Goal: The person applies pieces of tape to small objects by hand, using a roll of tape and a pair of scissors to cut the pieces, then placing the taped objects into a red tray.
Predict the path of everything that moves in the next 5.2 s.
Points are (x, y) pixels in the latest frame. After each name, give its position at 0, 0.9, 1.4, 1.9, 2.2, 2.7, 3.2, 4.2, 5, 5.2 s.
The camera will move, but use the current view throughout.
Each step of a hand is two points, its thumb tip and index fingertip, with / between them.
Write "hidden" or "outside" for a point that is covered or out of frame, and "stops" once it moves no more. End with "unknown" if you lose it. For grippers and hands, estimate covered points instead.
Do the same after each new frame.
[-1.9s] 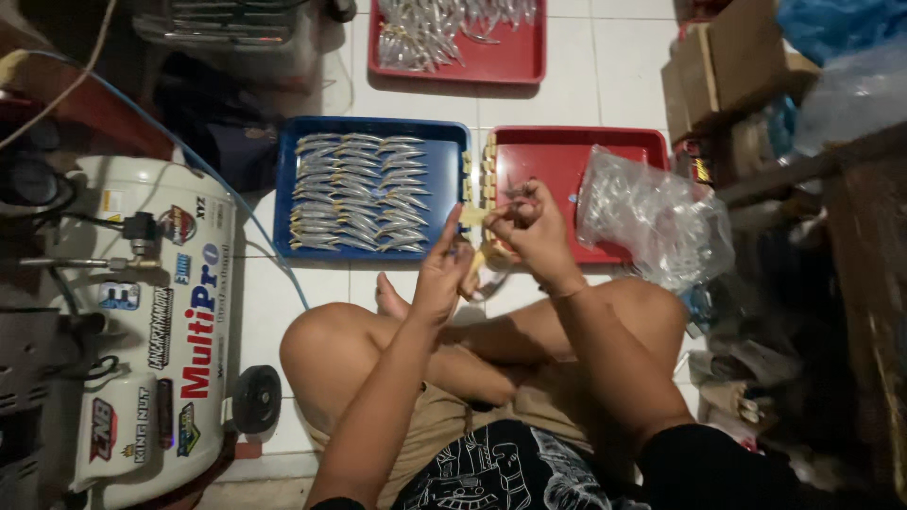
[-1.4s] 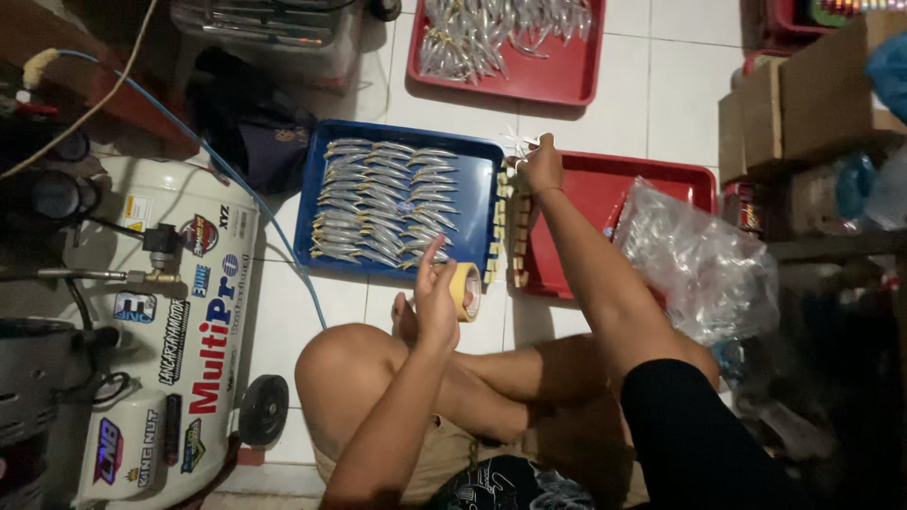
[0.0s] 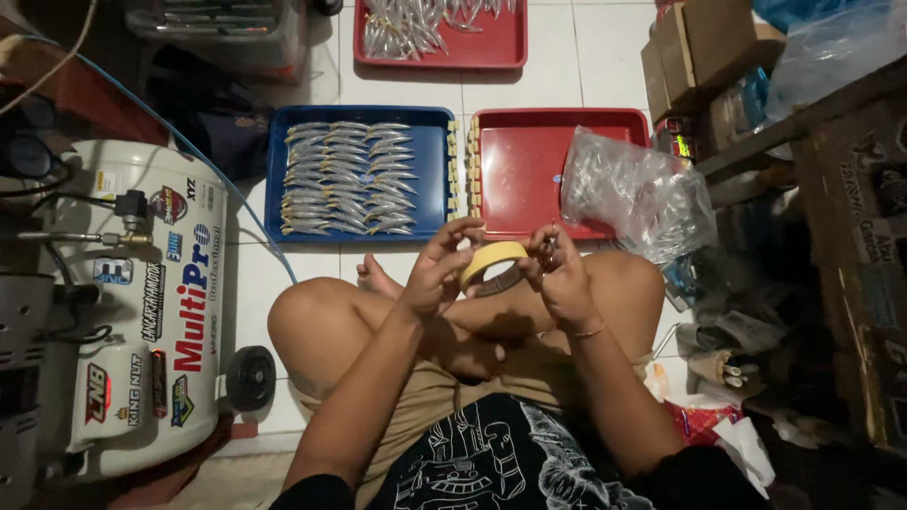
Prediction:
yellow masking tape roll: (495, 269) (475, 247) (473, 246) (484, 279) (487, 267) (483, 258) (492, 269) (477, 284) (408, 254) (409, 256)
small metal scissors: (547, 252) (524, 275) (523, 296) (533, 257) (550, 246) (498, 311) (504, 300) (512, 207) (501, 219) (500, 220)
small yellow tape piece: hidden hidden hidden hidden hidden hidden hidden (468, 212) (497, 234) (497, 235)
left hand: (468, 249)/(477, 226) (487, 276)/(478, 235) (499, 275)/(490, 229) (473, 271)/(486, 250) (463, 273)/(450, 279) (472, 268)/(466, 275) (476, 278)/(467, 282) (441, 246)/(451, 214) (372, 226)/(376, 216) (373, 227)/(378, 218)
right hand: (520, 258)/(537, 245) (507, 264)/(542, 263) (497, 277)/(529, 267) (492, 272)/(504, 245) (521, 244)/(540, 236) (511, 349)/(464, 330) (540, 280)/(491, 338) (477, 214)/(504, 182) (503, 235)/(514, 206) (504, 238)/(513, 210)

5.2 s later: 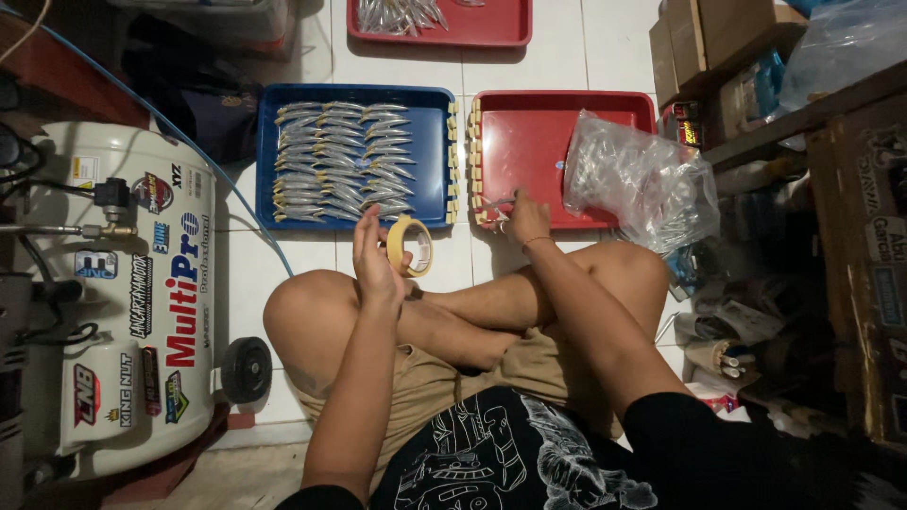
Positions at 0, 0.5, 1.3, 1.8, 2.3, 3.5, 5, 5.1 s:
yellow masking tape roll: (410, 248) (482, 272) (499, 261) (503, 272) (500, 279) (436, 255) (497, 262) (497, 262)
small metal scissors: (500, 208) (524, 245) (509, 309) (514, 304) (572, 261) (530, 181) (518, 291) (518, 290)
small yellow tape piece: hidden hidden hidden hidden (494, 227) (521, 228) stops
left hand: (371, 219)/(376, 208) (455, 252)/(474, 226) (487, 276)/(482, 280) (489, 285)/(481, 286) (451, 260)/(482, 218) (410, 221)/(420, 210) (486, 279)/(477, 279) (486, 279)/(478, 279)
right hand: (504, 226)/(514, 197) (495, 258)/(513, 227) (518, 335)/(484, 346) (545, 286)/(510, 345) (531, 277)/(566, 275) (525, 201)/(534, 172) (558, 267)/(512, 333) (555, 269)/(515, 331)

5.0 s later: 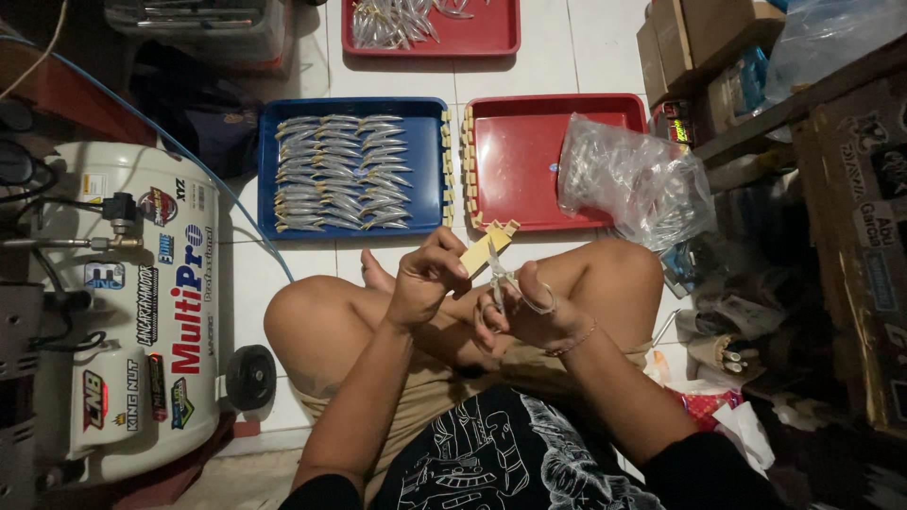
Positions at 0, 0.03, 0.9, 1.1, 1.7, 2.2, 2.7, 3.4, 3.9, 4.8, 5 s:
yellow masking tape roll: (482, 258) (481, 258) (496, 273) (488, 266) (437, 259) (456, 255) (488, 268) (486, 257) (494, 263) (422, 249) (422, 249)
small metal scissors: (503, 285) (503, 285) (556, 218) (540, 198) (522, 215) (531, 181) (544, 244) (500, 298) (506, 296) (539, 203) (532, 208)
small yellow tape piece: hidden hidden (486, 222) (488, 211) (526, 227) stops
left hand: (471, 274)/(463, 274) (472, 274)/(463, 275) (448, 256)/(475, 217) (458, 243)/(471, 205) (412, 219)/(416, 203) (436, 233)/(445, 215) (457, 272)/(450, 262) (479, 277)/(470, 280) (470, 265)/(468, 269) (394, 213)/(406, 198) (397, 212)/(408, 200)
right hand: (540, 260)/(499, 327) (538, 262)/(502, 325) (509, 242)/(523, 220) (496, 216)/(523, 181) (530, 228)/(524, 198) (520, 196)/(528, 178) (510, 254)/(524, 237) (542, 280)/(493, 327) (540, 287)/(521, 329) (550, 219)/(546, 198) (541, 228)/(540, 203)

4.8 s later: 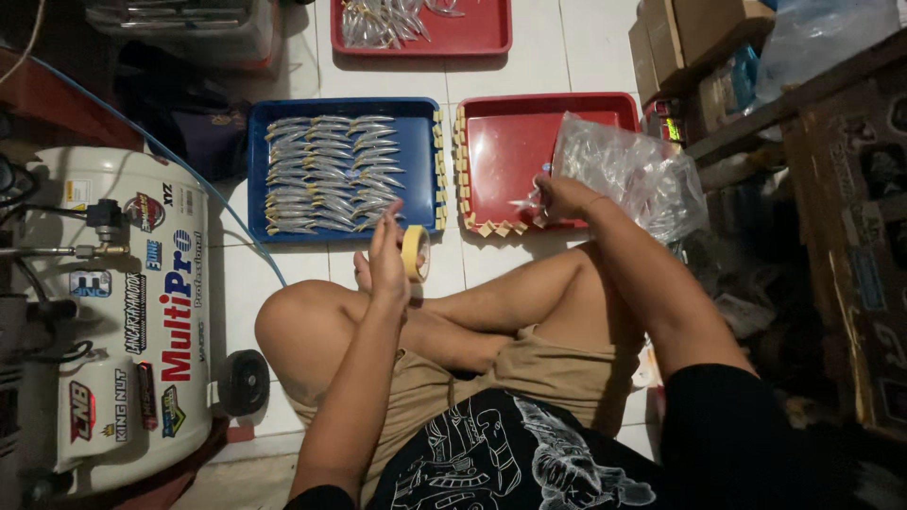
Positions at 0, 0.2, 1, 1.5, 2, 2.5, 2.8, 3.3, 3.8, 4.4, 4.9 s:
yellow masking tape roll: (415, 252) (416, 251) (472, 270) (479, 260) (482, 264) (486, 268) (488, 267) (491, 274) (425, 254) (428, 255) (478, 282)
small metal scissors: (533, 203) (526, 207) (507, 240) (544, 241) (508, 304) (507, 299) (508, 303) (548, 205) (548, 207) (553, 178) (521, 253)
small yellow tape piece: hidden hidden hidden hidden hidden hidden hidden (496, 222) (557, 222) stops
left hand: (387, 216)/(398, 201) (389, 215)/(400, 203) (444, 253)/(467, 230) (446, 263)/(444, 264) (476, 280)/(466, 284) (476, 284)/(468, 289) (472, 283)/(466, 281) (457, 248)/(472, 212) (395, 216)/(401, 202) (402, 220)/(412, 209) (459, 267)/(473, 256)
right hand: (544, 219)/(540, 198) (535, 227)/(534, 203) (488, 269)/(498, 229) (507, 247)/(516, 234) (542, 295)/(496, 350) (545, 275)/(506, 347) (531, 299)/(514, 342) (504, 227)/(528, 187) (559, 225)/(557, 201) (562, 206)/(557, 179) (487, 273)/(509, 246)

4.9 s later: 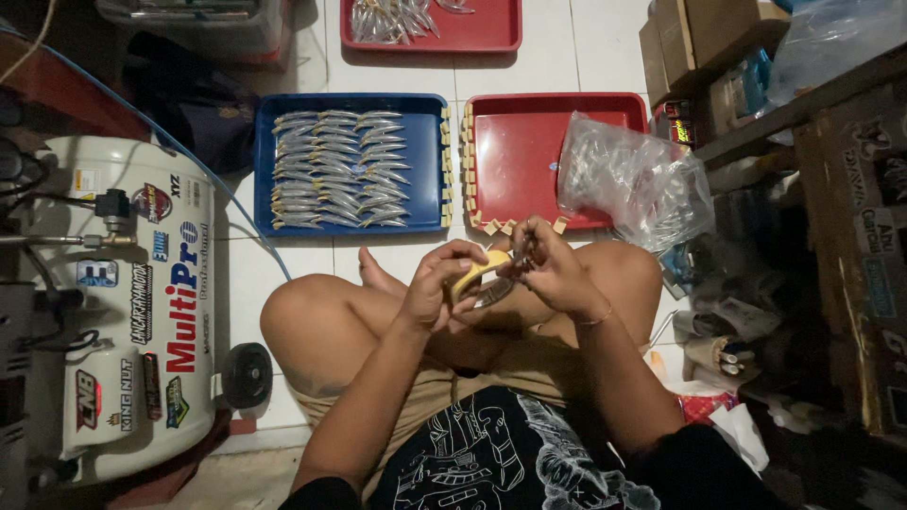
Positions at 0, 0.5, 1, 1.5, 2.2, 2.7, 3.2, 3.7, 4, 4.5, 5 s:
yellow masking tape roll: (482, 279) (459, 251) (483, 260) (488, 267) (504, 285) (435, 259) (440, 255) (480, 272) (480, 282) (450, 250) (465, 255)
small metal scissors: (526, 251) (513, 277) (501, 290) (506, 301) (560, 225) (572, 205) (572, 206) (547, 233) (517, 253) (494, 295) (482, 302)
small yellow tape piece: hidden hidden hidden hidden (496, 229) (578, 218) stops
left hand: (464, 263)/(478, 253) (449, 260)/(443, 261) (472, 277)/(462, 281) (471, 278)/(462, 282) (465, 267)/(483, 225) (417, 219)/(420, 200) (421, 217)/(423, 200) (460, 246)/(475, 226) (462, 267)/(469, 261) (443, 259)/(434, 252) (451, 267)/(443, 272)
right hand: (492, 270)/(514, 243) (480, 307)/(495, 269) (537, 276)/(493, 330) (537, 289)/(508, 341) (509, 246)/(538, 201) (587, 213)/(583, 192) (583, 221)/(581, 195) (525, 241)/(535, 209) (491, 275)/(509, 250) (481, 301)/(481, 280) (520, 287)/(478, 350)

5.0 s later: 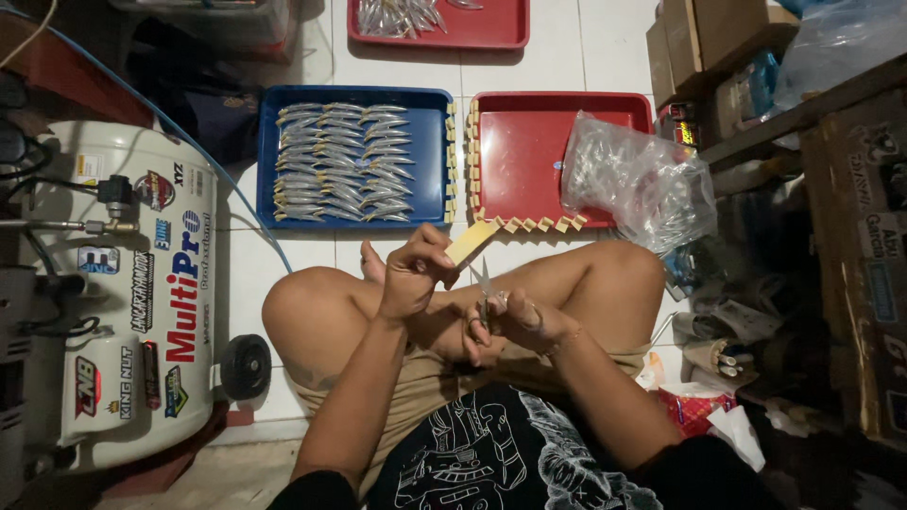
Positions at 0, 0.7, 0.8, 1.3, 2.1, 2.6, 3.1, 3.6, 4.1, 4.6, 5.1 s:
yellow masking tape roll: (469, 249) (478, 257) (483, 263) (438, 208) (402, 191) (444, 196) (487, 258) (488, 238) (495, 249) stops
small metal scissors: (486, 296) (494, 280) (507, 290) (531, 155) (502, 84) (492, 170) (546, 234) (504, 291) (514, 277) (510, 282) (515, 271)
small yellow tape piece: hidden hidden (472, 229) (501, 164) (490, 97) stops
left hand: (455, 261)/(448, 266) (460, 260)/(455, 249) (460, 261)/(454, 225) (448, 199)/(426, 191) (393, 161)/(390, 156) (424, 189)/(437, 166) (461, 250)/(462, 249) (480, 253)/(472, 251) (483, 262)/(473, 264) (483, 254)/(470, 257) (481, 247)/(467, 253)
right hand: (524, 282)/(481, 345) (539, 277)/(491, 295) (558, 289)/(508, 287) (499, 162)/(516, 135) (482, 93)/(513, 89) (461, 187)/(473, 152) (504, 236)/(530, 222) (503, 307)/(479, 298) (557, 254)/(508, 318) (532, 268)/(513, 311) (562, 260)/(498, 308)

